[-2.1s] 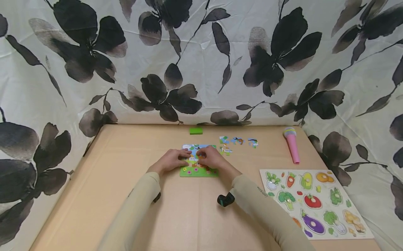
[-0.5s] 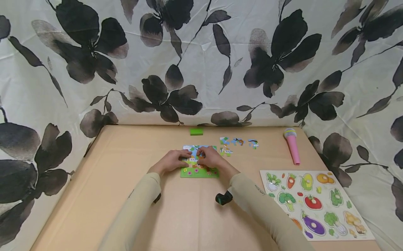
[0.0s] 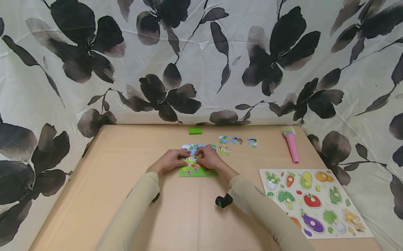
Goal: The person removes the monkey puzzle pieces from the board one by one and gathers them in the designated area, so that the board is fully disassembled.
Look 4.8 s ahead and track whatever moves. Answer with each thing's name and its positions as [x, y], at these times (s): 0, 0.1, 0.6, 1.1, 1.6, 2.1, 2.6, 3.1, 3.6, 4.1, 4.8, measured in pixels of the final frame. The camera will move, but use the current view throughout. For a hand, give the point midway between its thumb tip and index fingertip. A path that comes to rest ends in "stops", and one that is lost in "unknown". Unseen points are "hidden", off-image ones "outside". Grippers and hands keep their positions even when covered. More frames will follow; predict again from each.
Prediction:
brown monkey puzzle piece: [196, 158] [196, 158] [196, 157] [209, 154] [227, 153] [238, 153] [239, 153] [239, 153] [239, 153] [239, 153] hidden
right hand: [194, 159] [194, 159] [194, 156] [208, 150] [226, 148] [236, 151] [239, 152] [238, 152] [238, 152] [238, 152] [226, 150]

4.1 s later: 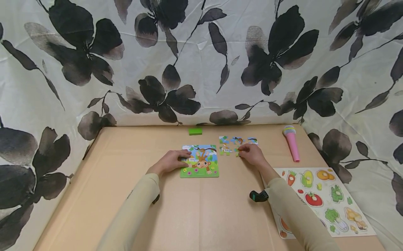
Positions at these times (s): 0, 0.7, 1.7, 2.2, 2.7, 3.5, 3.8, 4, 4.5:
blue and green puzzle piece: [212, 159] [212, 159] [212, 159] [209, 158] [209, 158] [209, 158] [210, 157] [210, 156] [224, 153]
left hand: [188, 162] [192, 157] [198, 163] stops
right hand: [238, 152] [226, 150] [205, 158] [204, 161] [204, 160] [203, 161] [203, 159] [204, 158] [219, 154]

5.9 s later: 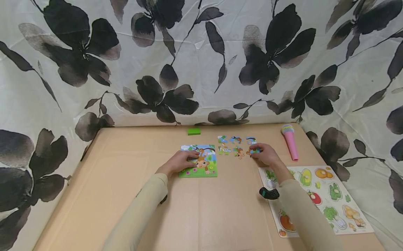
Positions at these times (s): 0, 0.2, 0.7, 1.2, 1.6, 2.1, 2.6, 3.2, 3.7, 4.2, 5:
left hand: [197, 162] [197, 162] [197, 162] [197, 162] [187, 160] [182, 159] [183, 160] [184, 165] stops
right hand: [250, 151] [250, 151] [250, 152] [250, 152] [250, 151] [245, 145] [217, 150] [190, 161] [187, 167] [184, 169] [183, 169]

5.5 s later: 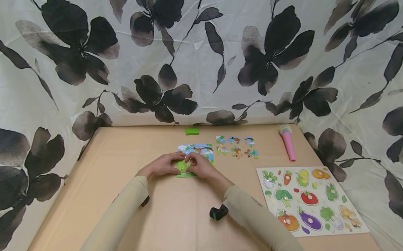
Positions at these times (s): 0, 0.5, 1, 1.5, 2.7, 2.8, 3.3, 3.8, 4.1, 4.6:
green flower puzzle piece: [187, 165] [190, 163] [211, 156] [225, 162] stops
right hand: [185, 167] [189, 159] [210, 151] [223, 160] [220, 163] [220, 164] [220, 164] [216, 161] [204, 163] [196, 164]

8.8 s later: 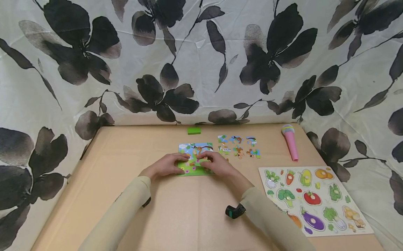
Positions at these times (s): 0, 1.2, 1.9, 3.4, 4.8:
green and orange puzzle piece: [201, 163] [240, 163] stops
right hand: [197, 162] [240, 163] [236, 164] [227, 161] [200, 167]

